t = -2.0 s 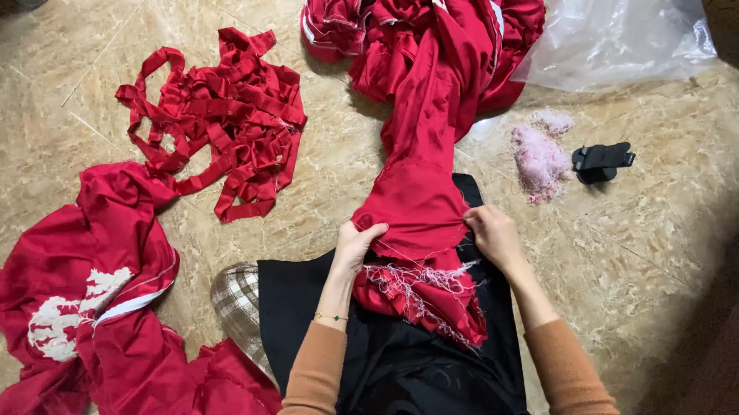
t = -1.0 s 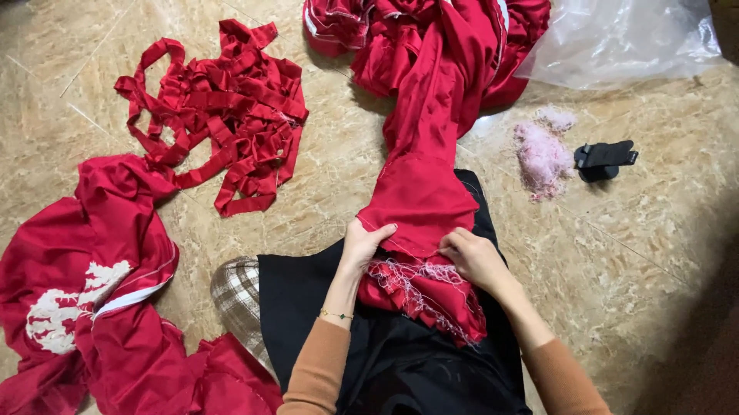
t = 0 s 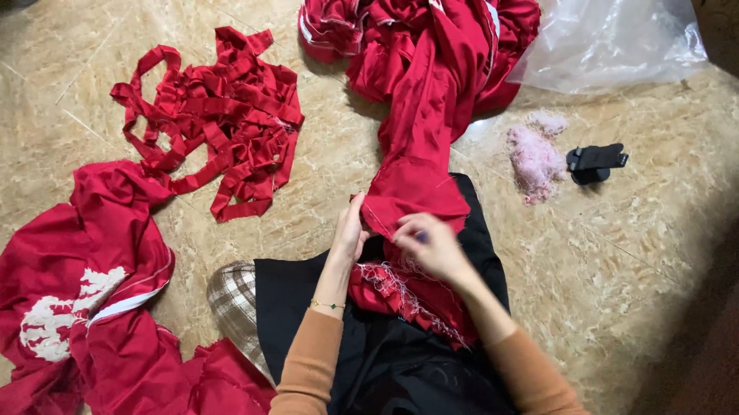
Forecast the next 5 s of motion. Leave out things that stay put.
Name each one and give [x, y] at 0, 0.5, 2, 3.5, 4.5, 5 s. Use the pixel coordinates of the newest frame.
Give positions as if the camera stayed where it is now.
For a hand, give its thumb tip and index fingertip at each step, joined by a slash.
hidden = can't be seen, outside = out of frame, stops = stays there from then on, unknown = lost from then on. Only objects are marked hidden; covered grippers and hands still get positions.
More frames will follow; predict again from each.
long red satin cloth: [425, 110] [428, 102] [414, 107] [435, 96] [432, 98] [427, 105]
small flat red fabric piece: [416, 202] [411, 202] [213, 372] stops
blue seam ripper: [421, 236] [462, 276] [447, 262] hidden [695, 214] [520, 235]
left hand: [363, 189]/[376, 198] [365, 182]/[367, 188] [255, 302]/[229, 286] [445, 209]/[452, 195] [375, 209]/[365, 189] [472, 246]/[455, 251]
right hand: [398, 241]/[397, 239] [433, 295]/[431, 294] [423, 269]/[418, 260] [527, 210]/[515, 162] [685, 194]/[685, 197] [491, 233]/[496, 227]

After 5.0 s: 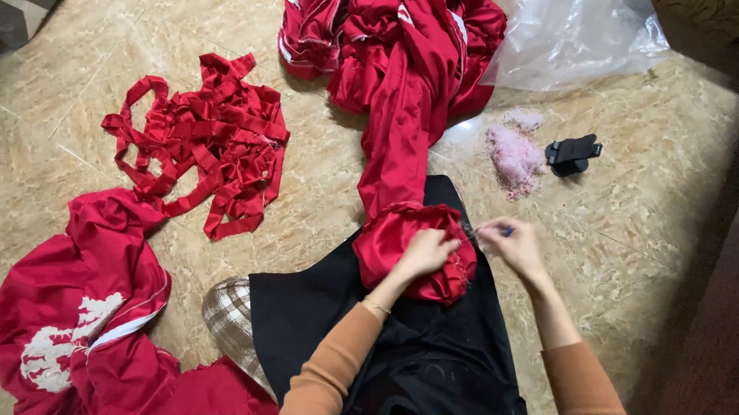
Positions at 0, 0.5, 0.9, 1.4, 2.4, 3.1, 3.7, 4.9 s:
blue seam ripper: [505, 232] [504, 234] [585, 223] [538, 219] [467, 216] [452, 223] [451, 215] [465, 219]
left hand: [459, 246]/[444, 253] [444, 212]/[433, 236] [440, 240]/[432, 252] [421, 209]/[413, 232] [421, 205]/[425, 219] [430, 207]/[410, 198] [422, 230]/[426, 221] [400, 229]/[373, 216]
right hand: [477, 232]/[481, 226] [478, 228]/[476, 225] [557, 200]/[552, 212] [512, 204]/[509, 207] [439, 216]/[441, 208] [429, 219]/[432, 216] [424, 221]/[422, 214] [444, 208]/[442, 206]

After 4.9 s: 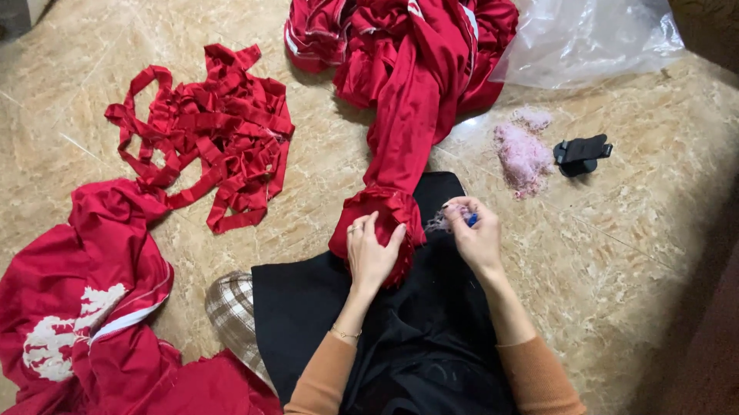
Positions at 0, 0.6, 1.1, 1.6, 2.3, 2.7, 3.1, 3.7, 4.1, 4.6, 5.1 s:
blue seam ripper: [471, 219] [472, 229] [473, 238] [463, 236] [482, 227] [448, 239] [448, 237] [479, 227] [507, 207] [496, 209] [484, 212]
small wad of pale pink thread: [440, 221] [447, 230] [446, 231] [451, 227] [458, 221] [438, 235] [436, 233] [455, 221] [476, 200] [461, 204] [456, 204]
left hand: [405, 228]/[377, 214] [403, 228]/[402, 229] [420, 229]/[417, 232] [425, 249]/[423, 247] [424, 250]/[419, 249] [424, 249]/[421, 249] [423, 246]/[421, 243] [421, 197]/[420, 198] [407, 179]/[404, 179] [392, 173]/[396, 170] [385, 171]/[390, 167]
right hand: [450, 207]/[448, 205] [452, 236]/[451, 229] [444, 223]/[443, 226] [441, 226]/[440, 230] [461, 213]/[459, 215] [432, 235]/[435, 235] [433, 232]/[433, 230] [449, 218]/[451, 214] [483, 194]/[486, 200] [470, 192]/[470, 200] [457, 187]/[463, 194]

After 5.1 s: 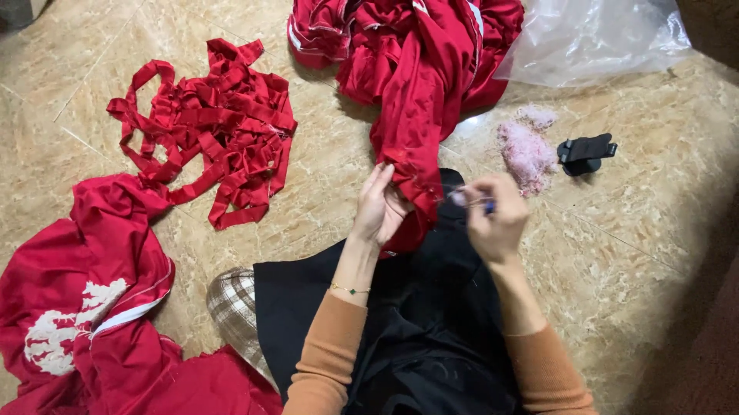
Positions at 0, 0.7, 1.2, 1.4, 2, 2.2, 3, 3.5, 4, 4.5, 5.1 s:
blue seam ripper: [488, 206] [456, 202] [473, 210] [470, 204] [492, 202] [504, 199] [445, 204] [515, 186] [580, 162] [664, 213] hidden
small wad of pale pink thread: [460, 198] [439, 196] [446, 204] [446, 199] [461, 206] [467, 204] [426, 201] [479, 191] [537, 159] [508, 169] [474, 181]
left hand: [388, 165]/[393, 160] [437, 216]/[417, 192] [411, 188]/[418, 190] [407, 187]/[415, 188] [379, 175]/[389, 172] [375, 174]/[385, 171] [398, 182]/[409, 180] [397, 187]/[405, 188] [534, 154]/[531, 148] [489, 147]/[521, 124] [356, 210]/[355, 204]
right hand: [461, 181]/[467, 189] [437, 190]/[442, 195] [439, 197]/[443, 193] [449, 182]/[448, 188] [467, 190]/[466, 192] [469, 186]/[470, 188] [425, 196]/[424, 198] [486, 173]/[481, 177] [540, 161]/[544, 143] [629, 191]/[636, 184] [429, 199]/[421, 195]

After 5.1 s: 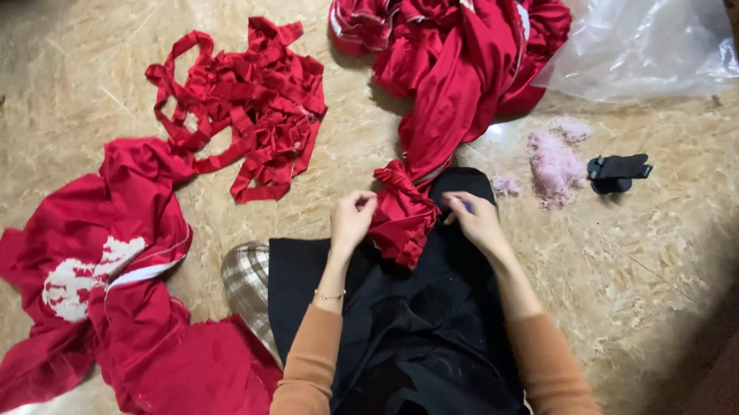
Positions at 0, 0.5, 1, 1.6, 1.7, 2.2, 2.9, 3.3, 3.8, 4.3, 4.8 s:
blue seam ripper: hidden hidden [492, 193] [492, 236] [507, 242] [474, 230] [489, 230] [461, 229] [431, 227] [446, 228] [530, 198]
left hand: [374, 204]/[375, 198] [427, 236]/[422, 229] [403, 205]/[402, 204] [403, 205]/[397, 207] [412, 209]/[403, 210] [429, 215]/[421, 213] [447, 228]/[456, 224] [392, 178]/[399, 188] [369, 164]/[381, 174] [352, 170]/[367, 176] [387, 217]/[392, 224]
right hand: [450, 201]/[442, 197] [443, 161]/[443, 169] [451, 186]/[469, 138] [463, 205]/[464, 210] [488, 209]/[485, 215] [448, 202]/[451, 203] [470, 209]/[466, 212] [554, 170]/[554, 171] [396, 222]/[404, 219] [422, 217]/[422, 224] [500, 180]/[502, 187]

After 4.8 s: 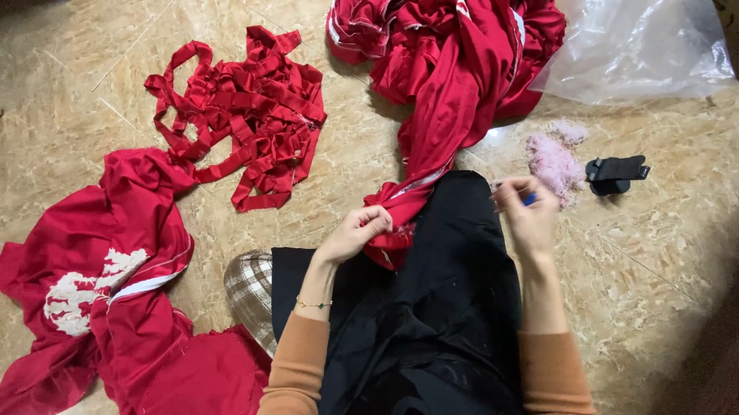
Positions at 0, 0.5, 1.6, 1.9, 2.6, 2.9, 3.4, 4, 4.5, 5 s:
blue seam ripper: [529, 198] [422, 236] [457, 220] [461, 222] [531, 184] [495, 196] [424, 221] [437, 217] [412, 227] [563, 198]
left hand: [389, 219]/[394, 226] [372, 196]/[380, 208] [337, 186]/[345, 193] [358, 194]/[360, 190] [368, 224]/[360, 229] [346, 204]/[353, 208] [350, 193]/[360, 192] [335, 200]/[338, 192] [352, 204]/[354, 194] [343, 198]/[343, 193]
right hand: [499, 181]/[502, 188] [399, 229]/[400, 227] [439, 211]/[441, 216] [442, 205]/[444, 212] [513, 177]/[516, 175] [546, 194]/[542, 169] [392, 218]/[396, 206] [420, 196]/[414, 200] [387, 209]/[389, 209] [539, 183]/[551, 194]

